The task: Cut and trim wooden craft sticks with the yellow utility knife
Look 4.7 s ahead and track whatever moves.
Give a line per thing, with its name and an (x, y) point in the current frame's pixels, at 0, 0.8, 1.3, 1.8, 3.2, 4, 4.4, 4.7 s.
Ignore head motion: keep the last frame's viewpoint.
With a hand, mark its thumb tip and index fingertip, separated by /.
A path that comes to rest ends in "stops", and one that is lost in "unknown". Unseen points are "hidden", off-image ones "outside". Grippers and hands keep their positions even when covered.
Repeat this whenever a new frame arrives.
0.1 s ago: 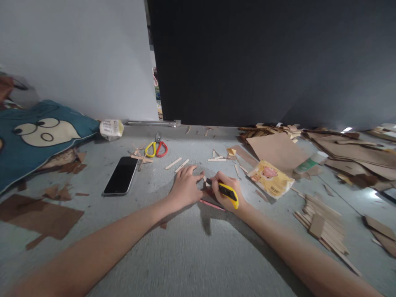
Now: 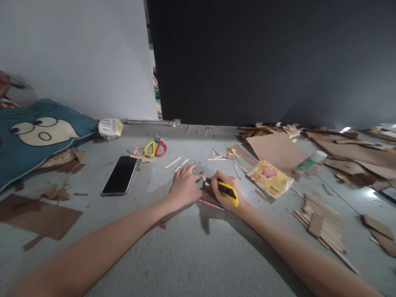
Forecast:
yellow utility knife: (225, 191) (232, 189) (226, 188) (226, 189) (226, 189) (228, 182) (235, 184) (230, 191)
wooden craft stick: (204, 178) (204, 178) (204, 177) (204, 177) (204, 177) (204, 177) (206, 166) (202, 165)
left hand: (206, 191)/(205, 175) (207, 190)/(205, 175) (205, 190)/(206, 176) (206, 190)/(205, 175) (207, 190)/(205, 174) (206, 189)/(205, 175) (206, 175)/(204, 167) (208, 179)/(208, 168)
right hand: (211, 179)/(216, 187) (218, 175)/(217, 184) (213, 176)/(217, 186) (213, 177)/(218, 187) (213, 178)/(216, 187) (212, 173)/(216, 183) (220, 170)/(214, 171) (215, 180)/(208, 175)

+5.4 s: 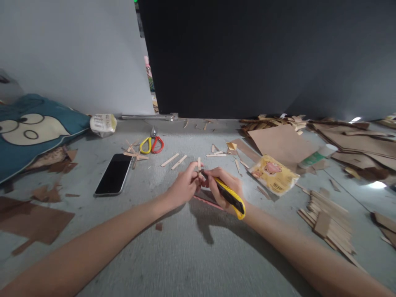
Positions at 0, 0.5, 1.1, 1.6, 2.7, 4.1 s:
left hand: (207, 177)/(205, 171) (205, 178)/(205, 172) (203, 181)/(204, 171) (203, 180)/(206, 171) (201, 182)/(205, 171) (203, 178)/(206, 162)
right hand: (209, 179)/(204, 177) (210, 179)/(205, 178) (208, 178)/(203, 177) (208, 179)/(204, 178) (206, 179)/(203, 180) (214, 187)/(209, 181)

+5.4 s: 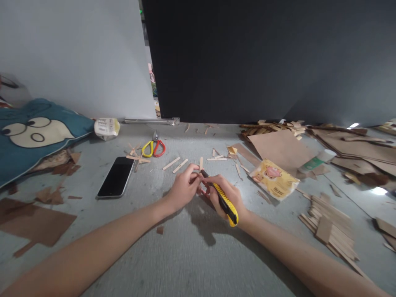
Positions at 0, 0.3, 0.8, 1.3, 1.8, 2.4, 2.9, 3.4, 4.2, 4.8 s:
yellow utility knife: (222, 198) (223, 198) (229, 196) (229, 196) (226, 193) (227, 191) (228, 193) (219, 199) (228, 212) (192, 186)
wooden craft stick: (201, 165) (201, 165) (203, 165) (203, 166) (201, 165) (202, 165) (203, 164) (200, 162) (185, 159) (199, 168)
left hand: (206, 176)/(202, 175) (206, 175)/(201, 175) (207, 177)/(205, 175) (206, 175)/(203, 174) (204, 175)/(202, 174) (202, 175)/(203, 175) (202, 172)/(203, 170) (201, 171)/(202, 172) (191, 164)/(191, 172) (197, 176)/(200, 177)
right hand: (211, 188)/(204, 183) (211, 188)/(204, 183) (214, 185)/(206, 182) (212, 183)/(206, 181) (210, 183)/(204, 181) (211, 182)/(205, 179) (210, 182)/(206, 178) (207, 184)/(201, 180) (209, 191)/(206, 192) (187, 156)/(180, 152)

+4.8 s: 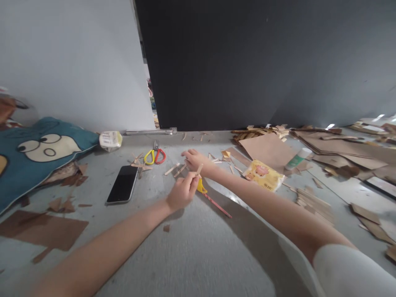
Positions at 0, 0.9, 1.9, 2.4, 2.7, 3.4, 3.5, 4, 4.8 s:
yellow utility knife: (200, 185) (200, 185) (200, 185) (197, 171) (207, 165) (201, 155) (204, 152) (201, 169) (212, 172)
wooden craft stick: (199, 171) (206, 182) (186, 157) (186, 157) (186, 157) (187, 161) (186, 160) (187, 163) (190, 164)
red and yellow scissors: (155, 154) (209, 145) (346, 197) (346, 197) (346, 197) hidden hidden hidden hidden
left hand: (197, 178)/(200, 179) (202, 188)/(205, 187) (190, 163)/(191, 170) (189, 162)/(189, 170) (189, 163)/(190, 170) (191, 166)/(191, 171) (191, 167)/(191, 170) (192, 168)/(192, 169) (195, 171)/(194, 168)
right hand: (186, 161)/(180, 159) (222, 152)/(220, 160) unknown

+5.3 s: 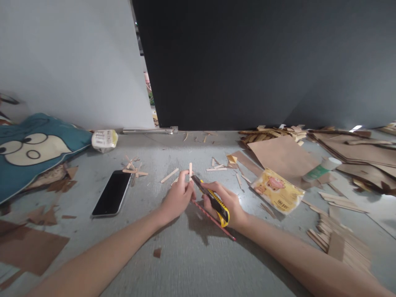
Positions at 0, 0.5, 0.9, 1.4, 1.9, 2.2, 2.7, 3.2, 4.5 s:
yellow utility knife: (214, 202) (214, 202) (213, 201) (212, 200) (211, 200) (212, 204) (212, 203) (210, 202) (217, 195)
right hand: (204, 200)/(201, 189) (204, 199)/(202, 190) (204, 197)/(201, 189) (202, 195)/(200, 189) (200, 196)/(200, 188) (201, 197)/(199, 188) (200, 197)/(198, 188) (198, 197)/(195, 188) (203, 191)/(202, 184)

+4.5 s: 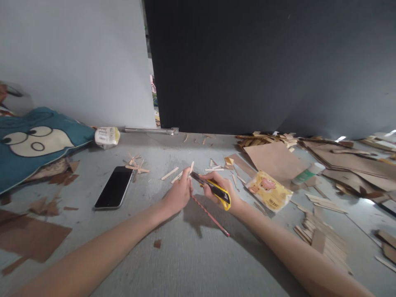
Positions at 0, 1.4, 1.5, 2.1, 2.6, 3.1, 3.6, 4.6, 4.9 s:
yellow utility knife: (215, 191) (210, 195) (213, 195) (211, 195) (210, 198) (208, 197) (208, 199) (212, 196) (207, 204)
left hand: (191, 179)/(194, 173) (196, 184)/(195, 176) (195, 185)/(196, 175) (194, 187)/(195, 178) (194, 188)/(195, 176) (194, 185)/(195, 176) (192, 180)/(193, 180) (198, 184)/(199, 180) (206, 192)/(201, 186)
right hand: (202, 188)/(201, 182) (198, 193)/(197, 186) (200, 192)/(200, 185) (199, 194)/(199, 188) (196, 195)/(196, 189) (194, 194)/(194, 189) (197, 195)/(195, 187) (201, 192)/(199, 188) (199, 197)/(195, 191)

